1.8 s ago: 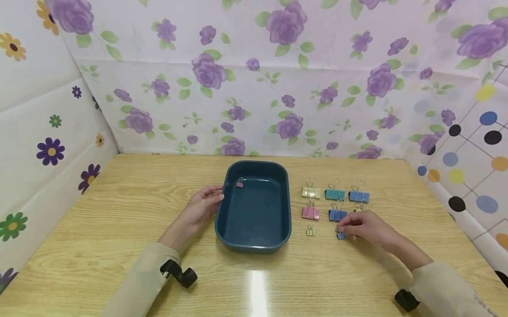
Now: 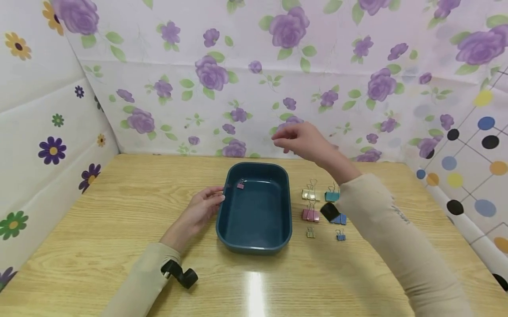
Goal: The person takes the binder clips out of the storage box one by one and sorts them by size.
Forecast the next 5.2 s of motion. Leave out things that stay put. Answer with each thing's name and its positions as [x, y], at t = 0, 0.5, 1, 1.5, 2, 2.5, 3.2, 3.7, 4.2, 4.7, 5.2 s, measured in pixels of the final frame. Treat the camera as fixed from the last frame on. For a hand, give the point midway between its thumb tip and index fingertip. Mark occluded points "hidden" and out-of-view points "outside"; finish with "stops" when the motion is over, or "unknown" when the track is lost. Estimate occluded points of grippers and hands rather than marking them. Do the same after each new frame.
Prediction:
small pink binder clip: [240, 185] [240, 185] [240, 185] [240, 185] [240, 185] [241, 186] [238, 171] [244, 163] [268, 182] [308, 197] [348, 218]
right hand: [270, 142] [245, 141] [238, 159] [239, 169] [237, 176] [238, 179] [235, 164] [240, 155] [262, 175] [301, 190] [340, 209]

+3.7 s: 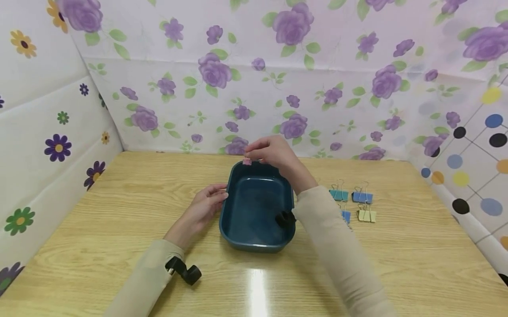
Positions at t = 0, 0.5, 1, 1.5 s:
small pink binder clip: [247, 161] [271, 181] [311, 195] [351, 216]
right hand: [243, 153] [265, 174] [304, 188] [343, 208]

